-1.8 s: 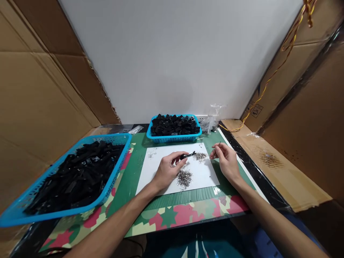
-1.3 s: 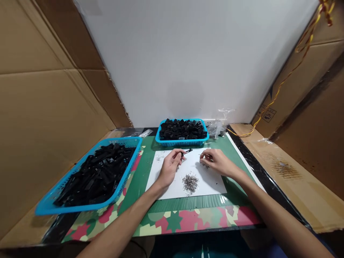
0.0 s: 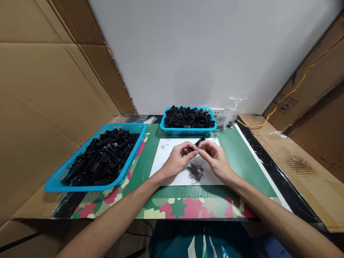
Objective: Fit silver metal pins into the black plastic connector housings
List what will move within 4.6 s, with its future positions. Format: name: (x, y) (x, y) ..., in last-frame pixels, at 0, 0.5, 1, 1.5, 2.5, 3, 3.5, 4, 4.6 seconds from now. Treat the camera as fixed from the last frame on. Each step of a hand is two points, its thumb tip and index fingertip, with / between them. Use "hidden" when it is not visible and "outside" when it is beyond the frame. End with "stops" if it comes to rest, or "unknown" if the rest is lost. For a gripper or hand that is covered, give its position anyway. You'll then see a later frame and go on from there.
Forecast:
thin silver metal rod: hidden hidden hidden (211, 162) (212, 168) (209, 168) (208, 169) (209, 169) (214, 161)
left hand: (201, 151)/(197, 152) (200, 150)/(196, 153) (200, 157)/(199, 159) (198, 152)/(194, 143) (201, 155)/(197, 155) (200, 154)/(196, 154) (201, 156)/(197, 154) (200, 156)/(196, 151) (205, 157)/(198, 150)
right hand: (198, 149)/(199, 150) (205, 146)/(201, 146) (204, 155)/(199, 157) (208, 150)/(205, 152) (205, 155)/(203, 158) (205, 155)/(203, 158) (207, 155)/(205, 161) (208, 155)/(205, 160) (206, 154)/(203, 158)

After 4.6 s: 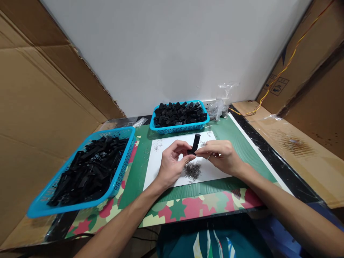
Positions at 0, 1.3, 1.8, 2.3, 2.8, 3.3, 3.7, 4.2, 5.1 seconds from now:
black plastic connector housing: (196, 143) (206, 160) (202, 163) (203, 162) (206, 155) (146, 118) hidden hidden hidden
thin silver metal rod: (208, 158) hidden (210, 144) (209, 146) (228, 114) hidden hidden hidden hidden
left hand: (198, 155)/(190, 149) (204, 163)/(205, 159) (206, 166)/(206, 163) (204, 165)/(205, 166) (198, 161)/(199, 158) (153, 114)/(151, 113) (168, 119)/(168, 118) (114, 137)/(113, 139) (79, 141)/(71, 140)
right hand: (199, 151)/(196, 156) (211, 151)/(203, 154) (200, 151)/(206, 153) (200, 154)/(206, 159) (225, 118)/(225, 120) (215, 133)/(216, 139) (214, 137)/(216, 143) (217, 138)/(213, 136) (210, 152)/(208, 155)

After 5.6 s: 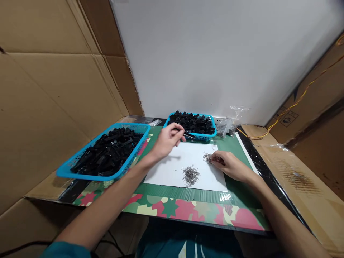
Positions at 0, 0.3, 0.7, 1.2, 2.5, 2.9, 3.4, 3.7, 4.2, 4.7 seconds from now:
black plastic connector housing: (187, 135) (195, 146) (197, 146) (197, 147) (200, 151) (199, 150) (200, 154) (202, 155) (201, 154) (199, 153)
left hand: (187, 132)/(183, 132) (194, 143)/(191, 143) (193, 145)/(195, 145) (194, 145)/(196, 144) (200, 146)/(199, 150) (199, 146)/(196, 147) (201, 150)/(202, 146) (204, 155)/(205, 150) (207, 156)/(204, 165) (206, 157)/(204, 162)
right hand: (213, 162)/(212, 165) (214, 166)/(212, 169) (217, 166)/(218, 168) (218, 164)/(219, 166) (214, 158)/(214, 157) (214, 155)/(215, 156) (210, 158)/(211, 159) (209, 158)/(210, 159) (209, 159)/(210, 161) (208, 161)/(205, 164)

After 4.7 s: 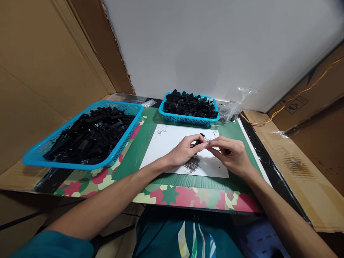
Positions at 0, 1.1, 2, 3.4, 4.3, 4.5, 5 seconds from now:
black plastic connector housing: (199, 139) (215, 134) (214, 138) (215, 161) (214, 160) stops
left hand: (210, 144)/(205, 148) (206, 151)/(210, 152) (209, 146)/(207, 134) (216, 171)/(207, 170) (214, 169)/(206, 170) (214, 169)/(207, 170) (215, 166)/(208, 168)
right hand: (210, 148)/(207, 151) (224, 147)/(224, 150) (226, 141)/(222, 142) (217, 156)/(222, 161) (224, 146)/(223, 150) (221, 146)/(222, 151) (219, 146)/(219, 152)

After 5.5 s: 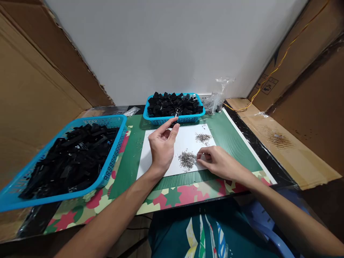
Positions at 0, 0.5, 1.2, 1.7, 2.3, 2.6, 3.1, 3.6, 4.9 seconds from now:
black plastic connector housing: (175, 120) (180, 119) (203, 135) (202, 136) (201, 132) (201, 133) (203, 134) (205, 136) (204, 152)
thin silver metal rod: hidden hidden hidden (206, 157) (214, 158) (216, 158) (220, 155) (219, 154) hidden
left hand: (180, 124)/(178, 118) (185, 129)/(184, 120) (202, 141)/(200, 147) (201, 139)/(196, 148) (201, 145)/(194, 139) (203, 146)/(195, 141) (204, 149)/(194, 143) (206, 151)/(196, 145) (204, 157)/(202, 156)
right hand: (199, 159)/(199, 162) (198, 154)/(197, 157) (203, 143)/(200, 145) (202, 146)/(198, 147) (206, 144)/(204, 144) (206, 145)/(204, 145) (204, 146)/(203, 147) (203, 148)/(202, 148) (209, 139)/(204, 139)

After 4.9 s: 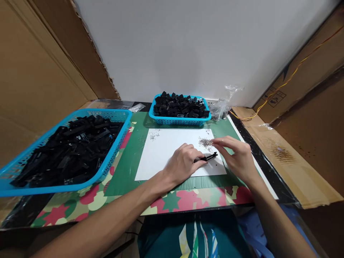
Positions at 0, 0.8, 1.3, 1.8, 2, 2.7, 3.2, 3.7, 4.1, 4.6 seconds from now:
black plastic connector housing: (207, 158) (206, 160) (208, 148) (165, 104) (169, 101) hidden hidden hidden hidden hidden
black plastic connector housing: hidden hidden hidden hidden hidden hidden hidden (95, 144) (73, 127) (192, 135)
thin silver metal rod: hidden (215, 147) (250, 116) hidden hidden hidden hidden hidden hidden hidden
left hand: (207, 162)/(205, 161) (208, 163)/(204, 165) (204, 155)/(203, 152) (172, 105)/(173, 100) (173, 102)/(175, 98) (124, 114)/(125, 116) (85, 152)/(73, 160) (106, 145)/(100, 144) (83, 123)/(84, 125) (194, 134)/(194, 137)
right hand: (215, 145)/(210, 145) (208, 150)/(210, 151) (246, 120)/(243, 120) (221, 131)/(215, 131) (219, 134)/(214, 135) (211, 153)/(212, 155) (208, 160)/(210, 162) (212, 153)/(213, 158) stops

